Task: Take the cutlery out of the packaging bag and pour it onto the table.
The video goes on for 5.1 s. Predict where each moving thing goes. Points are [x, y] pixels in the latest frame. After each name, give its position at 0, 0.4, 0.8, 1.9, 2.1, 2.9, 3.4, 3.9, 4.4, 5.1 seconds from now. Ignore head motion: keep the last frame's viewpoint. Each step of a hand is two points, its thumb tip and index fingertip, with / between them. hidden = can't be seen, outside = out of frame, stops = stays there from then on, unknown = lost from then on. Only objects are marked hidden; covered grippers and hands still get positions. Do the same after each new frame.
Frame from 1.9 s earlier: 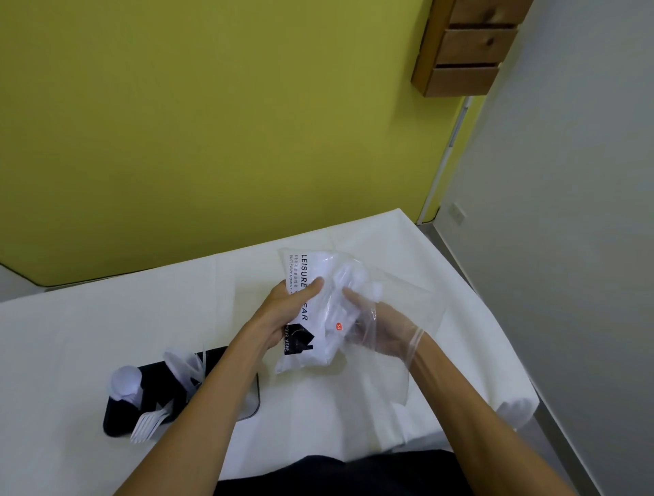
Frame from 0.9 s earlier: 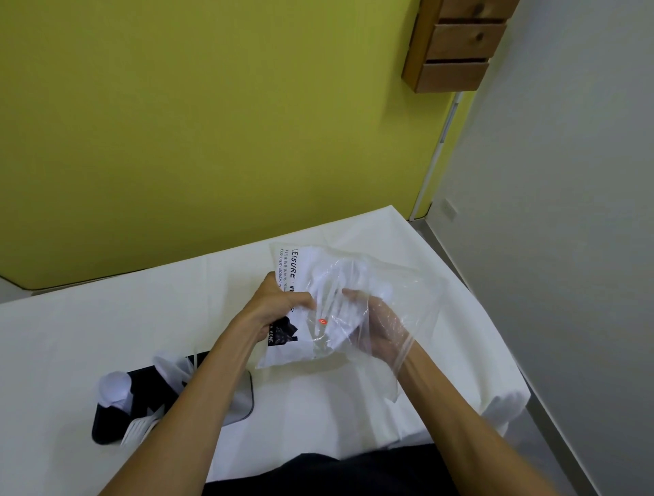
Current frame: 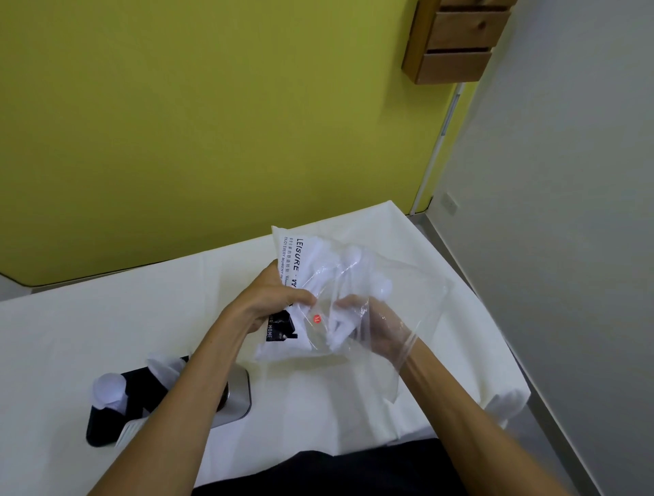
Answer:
clear plastic bag with white label: [349, 305] [345, 304] [313, 292] [328, 282] [349, 289] [356, 310] [357, 308] [355, 310] [321, 301] [271, 287]
bunch of white plastic cutlery, mostly spoons and forks: [350, 301] [345, 302] [371, 315] [414, 304] stops
bunch of white plastic cutlery, mostly knives: hidden hidden [283, 259] [287, 278] [310, 285] [333, 296] [344, 302] [348, 313] [378, 314] [376, 326]
left hand: [314, 306]/[308, 278] [307, 304]/[301, 275] [276, 287]/[271, 257] [295, 298]/[279, 271] [301, 273]/[304, 264] [307, 294]/[302, 295] [303, 282]/[312, 284] [316, 293]/[306, 290] [266, 284]/[264, 274] [210, 266]/[208, 260]
right hand: [329, 320]/[333, 313] [332, 313]/[324, 323] [364, 337]/[367, 340] [378, 288]/[365, 280] [351, 299]/[338, 296] [325, 303]/[315, 298] [325, 300]/[309, 304] [330, 313]/[331, 311] [357, 317]/[361, 319] [352, 309]/[370, 302]

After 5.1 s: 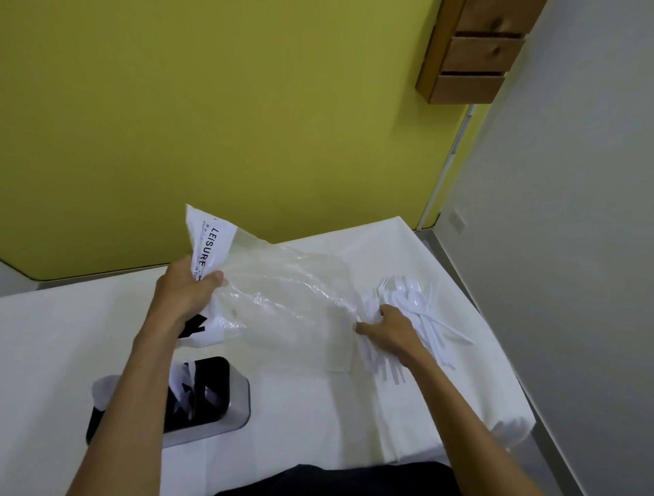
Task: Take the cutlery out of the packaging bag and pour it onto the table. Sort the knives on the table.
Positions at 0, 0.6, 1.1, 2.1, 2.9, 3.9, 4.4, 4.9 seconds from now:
clear plastic bag with white label: [276, 297] [250, 272] [118, 277] outside [34, 394] stops
bunch of white plastic cutlery, mostly knives: [380, 343] [339, 328] stops
bunch of white plastic forks: hidden hidden hidden hidden hidden [304, 342] [301, 362] [302, 357]
left hand: [220, 273]/[217, 267] [182, 249]/[178, 238] outside [2, 423]/outside [285, 312]/[299, 304] [282, 317]/[292, 318] [321, 318]/[319, 333] [287, 341]/[290, 332]
right hand: [357, 324]/[375, 317] [317, 304]/[323, 301] [189, 279]/[189, 285] [82, 340]/[96, 317] [347, 345]/[343, 328] [338, 349]/[355, 344] [330, 342]/[332, 346] [334, 348]/[338, 344]

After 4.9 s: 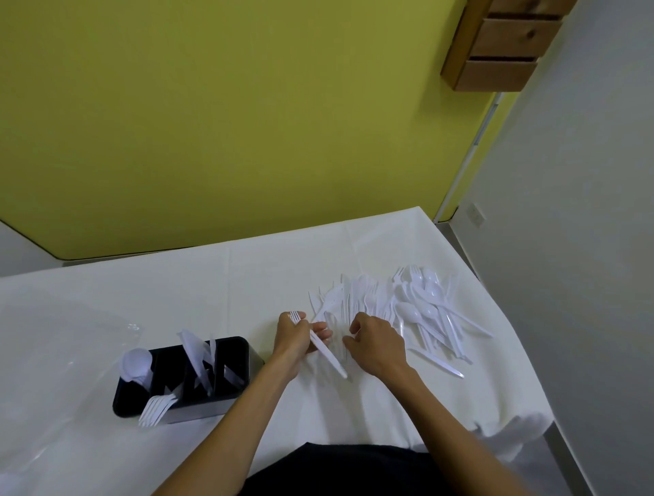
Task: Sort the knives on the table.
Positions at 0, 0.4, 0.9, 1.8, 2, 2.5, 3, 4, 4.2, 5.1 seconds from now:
bunch of white plastic cutlery, mostly spoons and forks: [431, 312] [431, 312] [431, 312] [431, 312] [431, 312] [431, 312] [431, 312] [433, 313] [437, 313] [447, 317]
bunch of white plastic cutlery, mostly knives: [356, 307] [356, 307] [356, 307] [344, 311] [338, 312] [332, 331] stops
bunch of white plastic forks: [318, 343] [318, 346] [321, 340] [297, 347] [304, 351] [292, 353] [316, 349] [336, 340] [336, 337] [329, 338]
left hand: [303, 325]/[306, 317] [323, 293]/[316, 312] [310, 315]/[315, 312] [291, 314]/[297, 315] [302, 315]/[307, 318] [302, 324]/[316, 315] [331, 321]/[343, 305] [340, 326]/[354, 316] [342, 319]/[356, 309] [339, 307]/[342, 309]
right hand: [350, 334]/[354, 331] [344, 336]/[347, 340] [368, 321]/[377, 323] [325, 342]/[328, 310] [328, 346]/[323, 316] [364, 336]/[363, 311] [358, 346]/[354, 317] [411, 338]/[413, 318] [392, 342]/[385, 321] [411, 309]/[417, 293]

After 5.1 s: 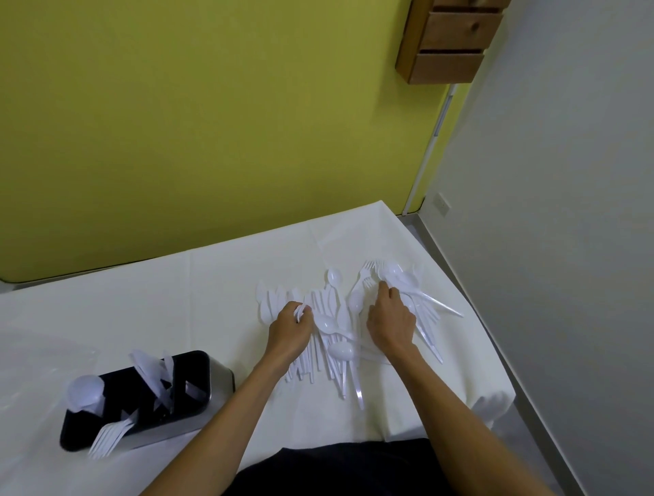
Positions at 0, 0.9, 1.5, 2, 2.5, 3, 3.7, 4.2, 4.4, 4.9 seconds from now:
bunch of white plastic forks: [296, 341] [302, 343] [302, 340] [302, 340] [302, 338] [299, 305] [121, 366] [75, 403] [29, 400] [113, 389]
left hand: [304, 308]/[308, 310] [319, 298]/[317, 310] [320, 294]/[318, 305] [306, 300]/[306, 311] [311, 284]/[308, 294] [277, 265]/[282, 266] [49, 308]/[74, 342] [28, 356]/[58, 386] outside/[8, 388] [123, 376]/[112, 346]
right hand: [377, 303]/[382, 287] [388, 317]/[386, 325] [376, 301]/[381, 312] [374, 312]/[384, 310] [357, 316]/[363, 324] [347, 303]/[340, 313] [220, 346]/[203, 334] [200, 383]/[196, 346] stops

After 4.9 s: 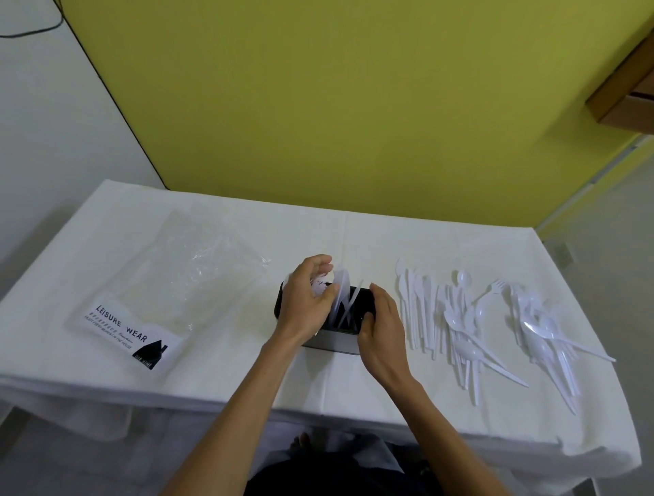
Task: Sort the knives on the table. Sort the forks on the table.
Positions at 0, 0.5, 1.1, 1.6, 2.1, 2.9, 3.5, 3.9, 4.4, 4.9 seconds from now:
bunch of white plastic forks: [320, 291] [317, 314] [326, 286] [322, 294] stops
bunch of white plastic forks: hidden hidden hidden hidden hidden hidden [467, 290] [449, 300] [449, 305] [443, 301]
left hand: [332, 286]/[329, 261] [317, 348]/[301, 290] [328, 279]/[319, 256] [325, 295]/[316, 262] [436, 292]/[441, 266] [463, 295]/[467, 291] [467, 271]/[466, 280] [453, 282]/[454, 271] [466, 280]/[464, 286] [464, 272]/[452, 275]
right hand: [373, 316]/[373, 287] [372, 315]/[373, 286] [371, 316]/[373, 285] [372, 314]/[375, 284] [442, 306]/[445, 284] [489, 289]/[493, 298] [505, 303]/[499, 299] [495, 301]/[495, 303] [492, 317]/[494, 321] [484, 308]/[486, 313]

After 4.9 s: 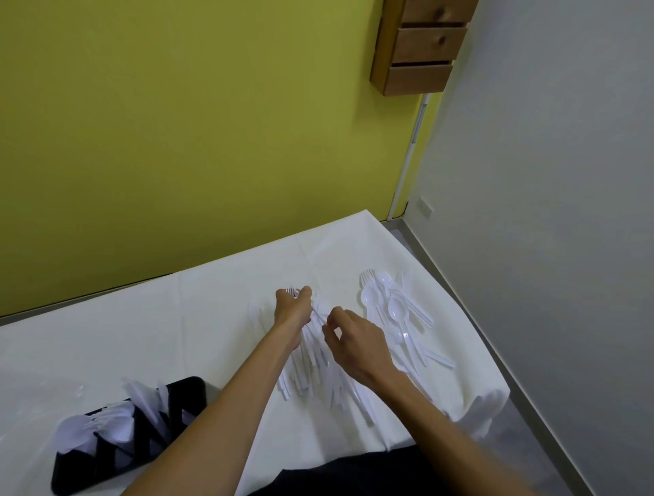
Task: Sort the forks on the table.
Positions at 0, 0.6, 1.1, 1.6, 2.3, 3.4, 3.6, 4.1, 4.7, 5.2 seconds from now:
bunch of white plastic forks: [299, 329] [302, 336] [309, 337] [310, 331] [317, 332] [309, 344] [312, 341] [313, 345] stops
left hand: [305, 290]/[300, 296] [295, 308]/[305, 300] [315, 302]/[318, 301] [306, 290]/[313, 291] [329, 280]/[323, 294] [330, 297]/[324, 309] [328, 297]/[326, 305] [319, 303]/[324, 306] stops
right hand: [328, 324]/[333, 327] [380, 311]/[376, 299] [367, 315]/[375, 320] [343, 301]/[350, 304] [347, 314]/[345, 320] [346, 335]/[354, 345] [336, 330]/[345, 336] [371, 316]/[371, 316] [376, 300]/[375, 309] [363, 306]/[369, 309]

